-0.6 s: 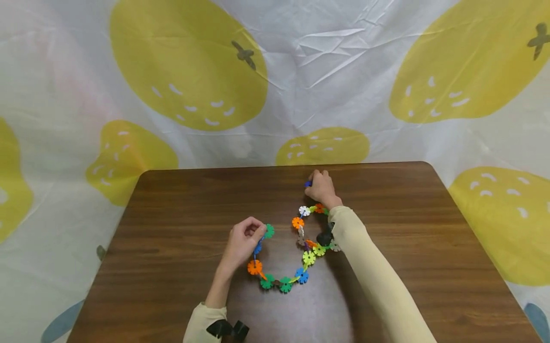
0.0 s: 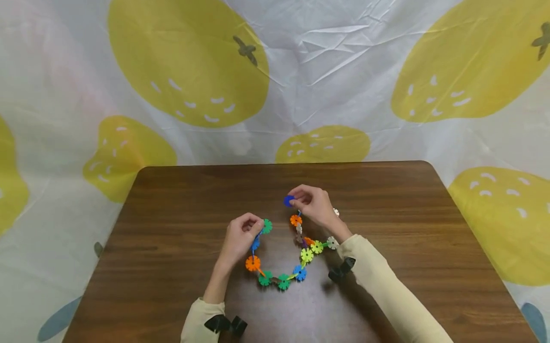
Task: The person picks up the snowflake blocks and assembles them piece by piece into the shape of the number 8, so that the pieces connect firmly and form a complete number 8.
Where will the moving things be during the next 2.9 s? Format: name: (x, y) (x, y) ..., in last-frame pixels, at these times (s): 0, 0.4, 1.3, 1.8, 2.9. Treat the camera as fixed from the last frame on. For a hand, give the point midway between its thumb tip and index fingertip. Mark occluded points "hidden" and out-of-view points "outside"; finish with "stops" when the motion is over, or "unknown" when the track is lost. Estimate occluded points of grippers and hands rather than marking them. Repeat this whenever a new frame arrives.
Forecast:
multicolored snowflake block assembly: (292, 245) (293, 244) (293, 242) (289, 237) (292, 224)
dark blue snowflake block: (289, 200) (276, 223) (274, 224) (273, 221) (278, 221)
right hand: (292, 198) (281, 218) (278, 221) (298, 223) (293, 217)

